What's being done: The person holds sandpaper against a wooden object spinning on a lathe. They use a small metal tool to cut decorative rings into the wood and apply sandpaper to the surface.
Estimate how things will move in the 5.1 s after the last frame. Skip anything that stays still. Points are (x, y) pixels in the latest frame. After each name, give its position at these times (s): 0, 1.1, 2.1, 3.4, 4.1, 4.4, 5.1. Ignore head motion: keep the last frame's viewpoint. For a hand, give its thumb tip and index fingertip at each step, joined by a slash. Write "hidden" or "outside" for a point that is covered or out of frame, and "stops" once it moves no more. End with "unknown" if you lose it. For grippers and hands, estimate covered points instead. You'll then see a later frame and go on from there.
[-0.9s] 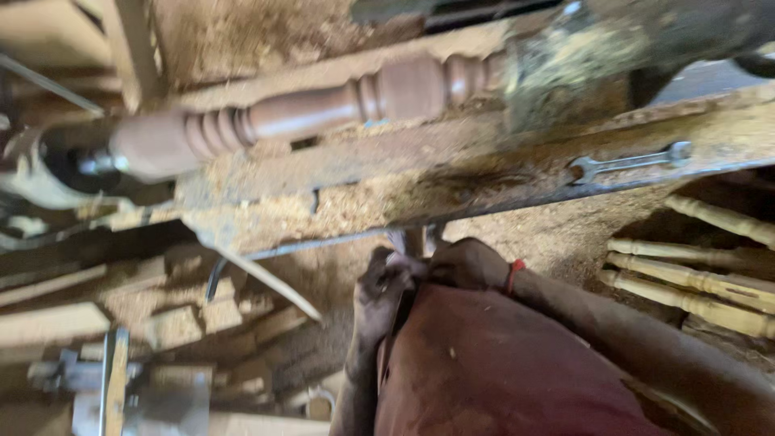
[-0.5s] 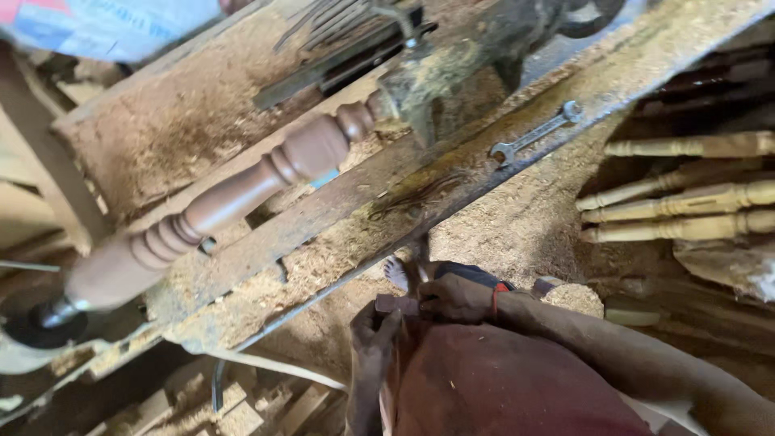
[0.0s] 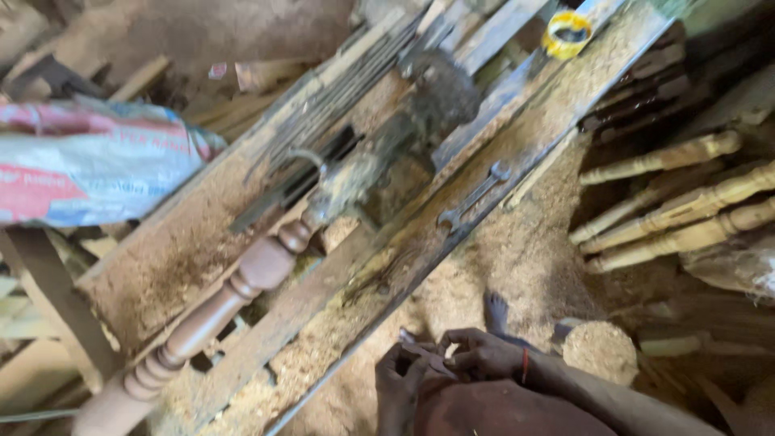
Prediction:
folded reddish sandpaper: (426, 354) (505, 321) (470, 372) (471, 402) (444, 407) outside outside
left hand: (426, 360)/(427, 352) (516, 332)/(496, 329) (478, 401)/(439, 381) (473, 423)/(447, 407) outside/(400, 421) outside/(388, 429) outside
right hand: (450, 365)/(442, 363) (539, 318)/(525, 318) (492, 359)/(473, 349) (482, 385)/(466, 375) (457, 370)/(441, 362) outside outside

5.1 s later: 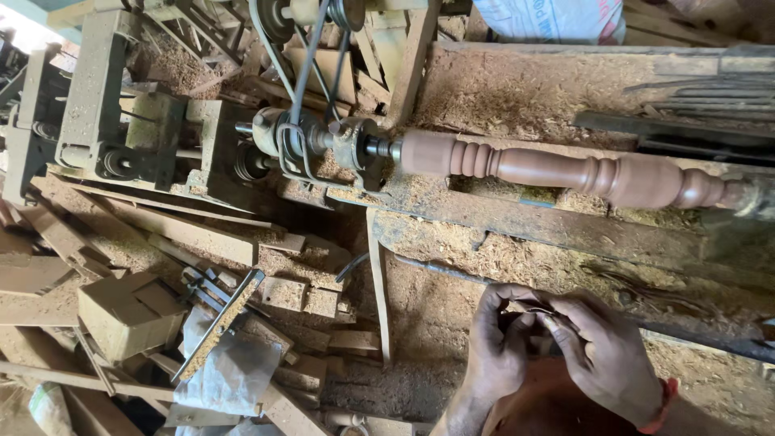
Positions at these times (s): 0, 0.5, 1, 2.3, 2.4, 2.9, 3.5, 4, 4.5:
folded reddish sandpaper: (530, 310) (515, 251) (499, 195) (551, 126) (548, 127) (510, 141) (508, 154) (505, 163) (506, 168)
left hand: (527, 317)/(528, 299) (499, 262)/(514, 232) (493, 198)/(500, 174) (533, 117)/(528, 114) (536, 116)/(535, 112) (499, 128)/(506, 127) (496, 148)/(526, 147) (503, 151)/(522, 153) (501, 162)/(522, 160)
right hand: (551, 325)/(545, 298) (529, 261)/(533, 245) (506, 210)/(515, 176) (536, 141)/(541, 138) (534, 139)/(544, 137) (504, 152)/(515, 154) (497, 153)/(510, 145) (493, 163)/(507, 158) (495, 161)/(507, 157)

